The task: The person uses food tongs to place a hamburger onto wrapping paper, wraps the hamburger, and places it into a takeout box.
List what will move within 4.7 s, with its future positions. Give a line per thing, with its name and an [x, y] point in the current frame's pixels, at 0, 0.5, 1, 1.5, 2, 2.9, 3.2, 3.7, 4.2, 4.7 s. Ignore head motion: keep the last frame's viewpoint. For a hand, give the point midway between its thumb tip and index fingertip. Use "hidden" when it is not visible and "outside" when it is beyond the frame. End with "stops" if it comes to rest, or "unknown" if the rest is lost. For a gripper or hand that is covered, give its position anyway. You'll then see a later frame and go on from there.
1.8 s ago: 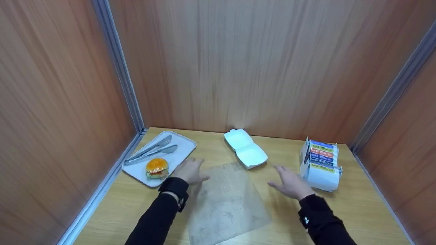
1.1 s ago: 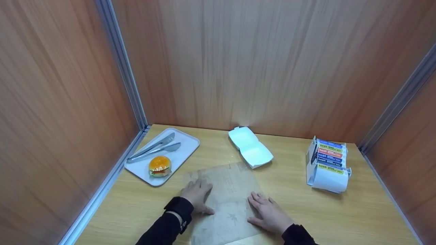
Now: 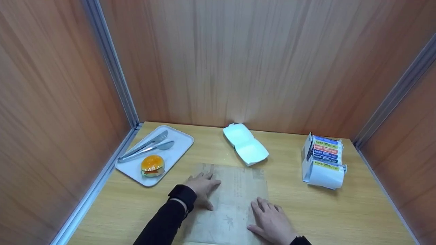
white rectangular tray: [155, 155] [155, 155] [155, 155] [166, 156] [177, 158] stops
metal food tongs: [148, 147] [148, 147] [148, 147] [159, 150] [170, 153] [171, 151] [171, 151] [171, 155] [166, 154] [170, 153]
hamburger with orange bun: [153, 165] [153, 165] [153, 165] [168, 168] [178, 171] stops
left hand: [214, 195] [179, 176] [155, 179] [170, 184] [180, 187] [154, 160] [149, 165] [150, 171] [153, 167] [159, 164]

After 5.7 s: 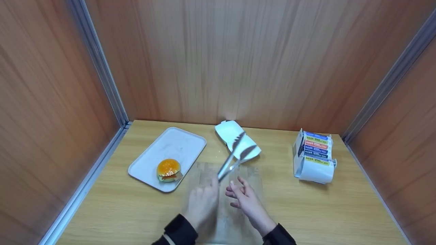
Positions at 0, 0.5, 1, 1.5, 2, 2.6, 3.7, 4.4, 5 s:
metal food tongs: [232, 163] [250, 176] [248, 177] [238, 178] [214, 179] [193, 176] [192, 174] [227, 174] [251, 183]
hamburger with orange bun: [169, 170] [169, 170] [169, 170] [169, 170] [169, 170] [169, 170] [167, 166] [199, 164] [223, 174]
left hand: [211, 181] [232, 199] [237, 207] [186, 175] [154, 178] stops
right hand: [232, 180] [235, 183] [236, 185] [234, 182] [209, 182] [190, 181] [190, 180] [224, 179] [250, 191]

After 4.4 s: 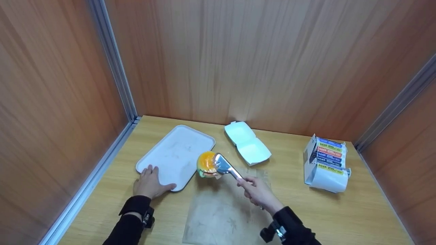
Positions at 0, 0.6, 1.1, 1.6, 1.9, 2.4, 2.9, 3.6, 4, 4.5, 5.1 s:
metal food tongs: [237, 176] [261, 188] [263, 196] [261, 199] [262, 199] [268, 194] [258, 184] [243, 169] [229, 171] [186, 153] [163, 164]
hamburger with orange bun: [209, 165] [234, 177] [236, 186] [237, 190] [237, 190] [246, 192] stops
right hand: [234, 182] [260, 196] [263, 204] [261, 208] [262, 208] [267, 203] unknown

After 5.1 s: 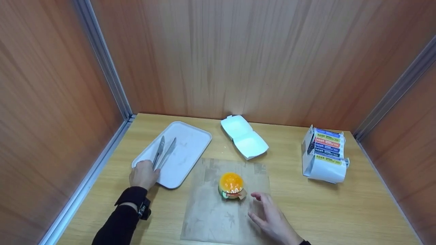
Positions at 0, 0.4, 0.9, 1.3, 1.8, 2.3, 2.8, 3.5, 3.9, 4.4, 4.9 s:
brown wrapping paper: [229, 198] [229, 198] [229, 198] [236, 199] stops
left hand: [152, 172] [154, 170] [189, 159] [201, 161] [203, 163] [209, 165] [222, 165] [235, 180] [239, 184] [238, 183] [239, 188]
right hand: [245, 204] [245, 211] [248, 212] [253, 212] unknown

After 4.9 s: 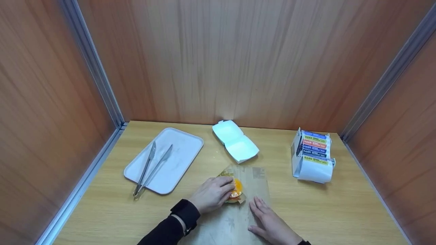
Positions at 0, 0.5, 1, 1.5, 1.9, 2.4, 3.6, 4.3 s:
left hand: [231, 191] [231, 191] [231, 191] [232, 191] [231, 191] [231, 191] [225, 182] [226, 181]
right hand: [245, 217] [261, 239] [264, 235] [261, 236] [262, 231] [263, 220] [236, 185] [234, 182]

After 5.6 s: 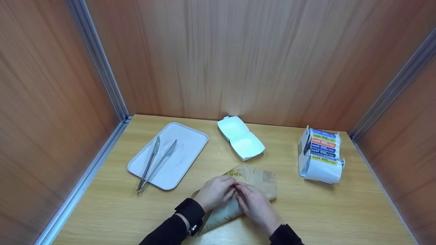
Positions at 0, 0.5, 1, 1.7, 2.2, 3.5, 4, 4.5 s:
right hand: [234, 191] [242, 185] [270, 179] [267, 184] [272, 182] [269, 180] [245, 184] [235, 191]

